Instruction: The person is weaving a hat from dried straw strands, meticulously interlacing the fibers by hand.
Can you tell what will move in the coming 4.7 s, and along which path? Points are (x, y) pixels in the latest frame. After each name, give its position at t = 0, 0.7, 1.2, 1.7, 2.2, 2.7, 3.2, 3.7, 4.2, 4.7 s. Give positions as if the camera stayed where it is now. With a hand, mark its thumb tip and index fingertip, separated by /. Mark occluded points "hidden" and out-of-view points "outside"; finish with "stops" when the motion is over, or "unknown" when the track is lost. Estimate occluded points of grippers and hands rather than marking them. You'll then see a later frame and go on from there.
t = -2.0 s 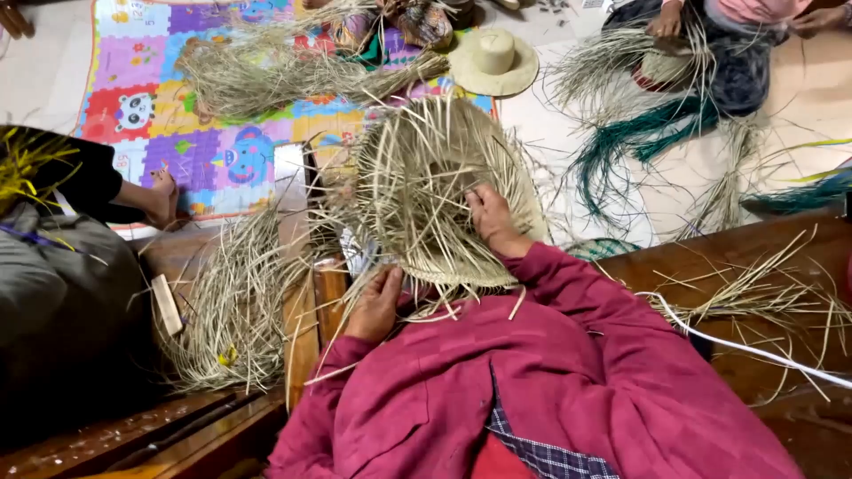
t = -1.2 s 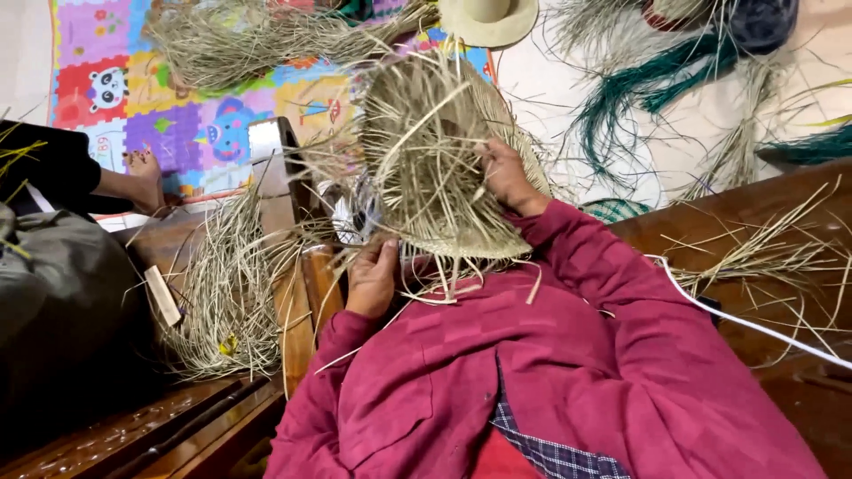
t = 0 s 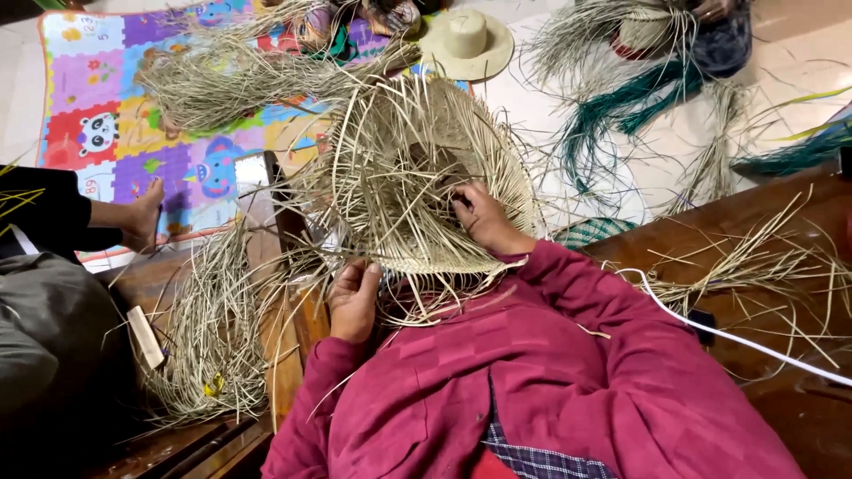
partly woven straw hat: (426, 177) (427, 176) (426, 181) (424, 181) (426, 182) (419, 181) (409, 179) (407, 174) stops
left hand: (379, 263)/(378, 259) (380, 256)/(382, 265) (388, 265)/(386, 267) (393, 262)/(389, 276) (393, 270)/(389, 277) (407, 258)/(385, 253) (395, 265)/(386, 259) (364, 257)/(372, 254) (376, 250)/(384, 256) (369, 250)/(377, 249)
right hand: (451, 205)/(450, 190) (453, 205)/(449, 190) (457, 205)/(453, 191) (454, 211)/(449, 198) (455, 208)/(449, 194) (470, 184)/(468, 177) (391, 255)/(381, 249) (376, 253)/(374, 252) (379, 262)/(364, 258) (387, 289)/(391, 279)

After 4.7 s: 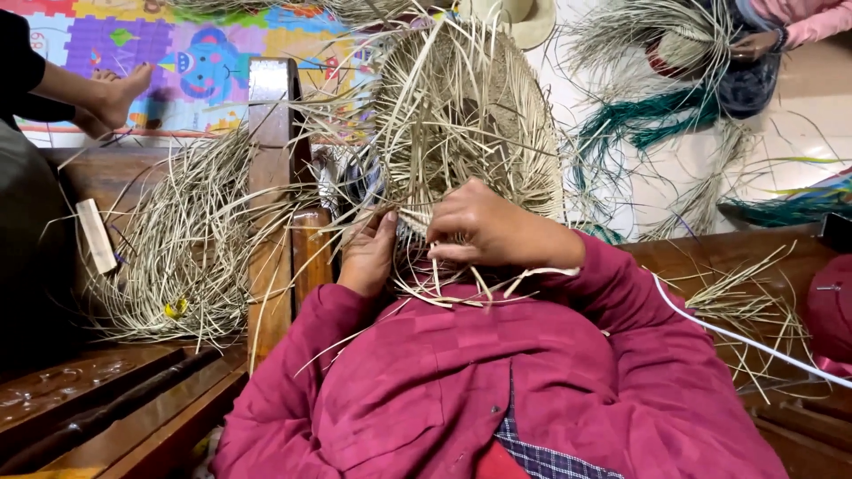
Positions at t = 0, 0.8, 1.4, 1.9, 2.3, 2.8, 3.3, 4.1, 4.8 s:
partly woven straw hat: (465, 130) (462, 128) (456, 139) (468, 135) (464, 138) (467, 143) (466, 144) (472, 135) (489, 132)
left hand: (400, 204)/(402, 204) (403, 206)/(408, 215) (395, 214)/(406, 215) (404, 211)/(406, 222) (408, 213)/(411, 209) (399, 213)/(405, 212) (393, 216)/(399, 211) (432, 189)/(439, 196) (433, 193)/(444, 179)
right hand: (429, 253)/(432, 243) (402, 213)/(398, 219) (486, 100)/(489, 87) (447, 208)/(433, 203) (442, 211)/(427, 205) (518, 144)/(504, 136) (482, 179)/(474, 165) (450, 209)/(441, 201) (443, 212)/(445, 206)

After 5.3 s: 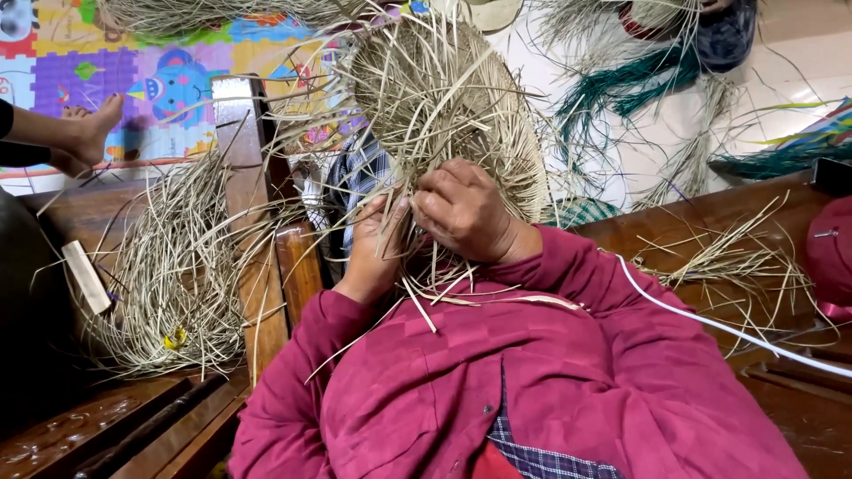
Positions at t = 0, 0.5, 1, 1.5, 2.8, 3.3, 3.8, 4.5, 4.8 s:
partly woven straw hat: (443, 122) (447, 128) (456, 122) (457, 126) (464, 130) (455, 129) stops
left hand: (408, 194)/(410, 190) (407, 195)/(417, 191) (403, 217)/(406, 198) (392, 239)/(391, 199) (377, 219)/(384, 206) (374, 224)/(377, 216) (367, 225)/(366, 213) (373, 222)/(372, 218) (364, 235)/(371, 205)
right hand: (409, 202)/(418, 198) (407, 198)/(422, 205) (405, 201)/(409, 194) (397, 202)/(406, 203) (399, 199)/(398, 188) (408, 142)/(401, 129) (412, 121)/(411, 117) (419, 130)/(419, 123) (411, 120)/(410, 109)

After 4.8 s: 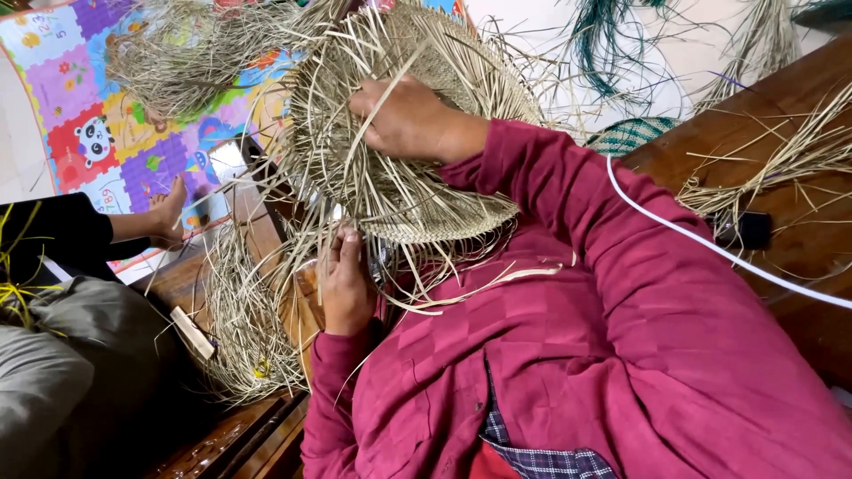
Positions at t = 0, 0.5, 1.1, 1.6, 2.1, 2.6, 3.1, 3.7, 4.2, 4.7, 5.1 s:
left hand: (357, 255)/(354, 226) (341, 239)/(341, 228) (355, 236)/(354, 237) (362, 222)/(357, 225) (358, 230)/(363, 230) (356, 220)/(360, 227) (366, 223)/(366, 217) (366, 218)/(368, 214) (368, 253)/(366, 228) (366, 259)/(368, 233) (350, 242)/(365, 220)
right hand: (365, 132)/(361, 121) (357, 85)/(350, 81) (343, 101)/(351, 95) (365, 253)/(354, 249) (349, 239)/(335, 237) (353, 236)/(358, 238) (356, 224)/(353, 223) (359, 223)/(367, 224) (386, 204)/(376, 213) (365, 236)/(355, 234) (360, 239)/(353, 230)

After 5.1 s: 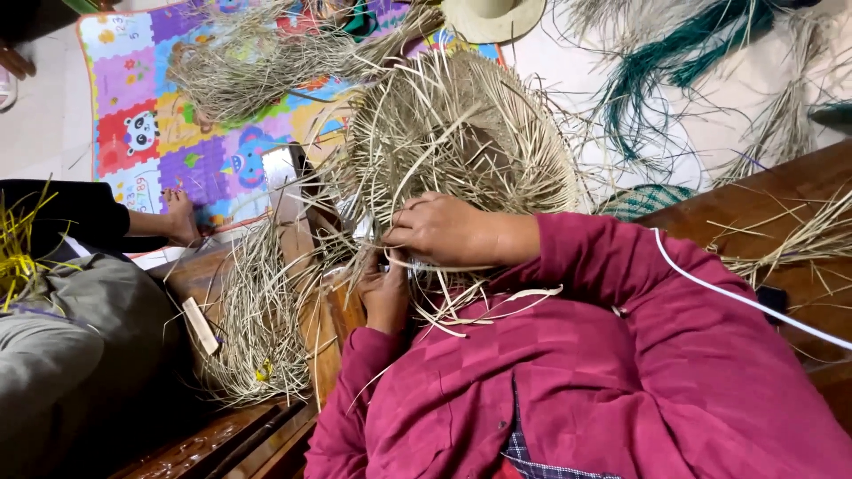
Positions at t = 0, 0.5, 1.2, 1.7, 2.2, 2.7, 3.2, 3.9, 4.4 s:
left hand: (382, 253)/(399, 234) (403, 263)/(396, 251) (401, 248)/(402, 248) (379, 242)/(385, 243) (360, 284)/(334, 263) (363, 232)/(393, 233) (331, 261)/(309, 242) (366, 289)/(351, 276) (388, 257)/(389, 253)
right hand: (397, 249)/(391, 240) (401, 255)/(392, 251) (405, 245)/(389, 246) (405, 278)/(379, 284) (404, 289)/(387, 294) (404, 283)/(384, 285) (407, 290)/(389, 288) stops

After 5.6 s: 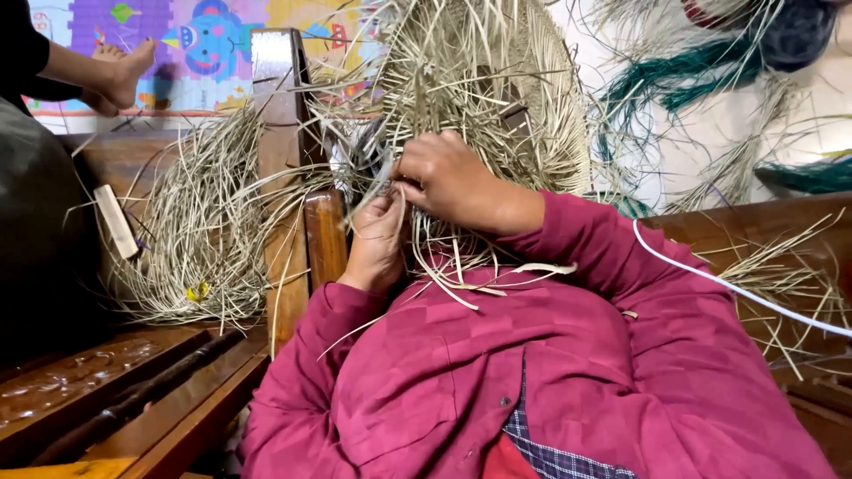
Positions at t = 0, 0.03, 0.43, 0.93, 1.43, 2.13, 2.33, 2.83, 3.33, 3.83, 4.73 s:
left hand: (410, 185)/(414, 192) (410, 185)/(415, 193) (415, 188)/(418, 189) (413, 190)/(416, 196) (417, 187)/(422, 192) (420, 191)/(414, 202) (419, 184)/(421, 186) (421, 173)/(426, 174) (418, 174)/(422, 175) (426, 174)/(428, 163) (422, 186)/(424, 171)
right hand: (399, 187)/(400, 176) (399, 187)/(402, 176) (428, 195)/(417, 194) (464, 189)/(471, 196) (448, 184)/(456, 189) (552, 57)/(540, 63) (508, 133)/(499, 126) (447, 137)/(444, 132) (443, 169)/(440, 164) (434, 200)/(433, 195) (434, 204)/(432, 196)

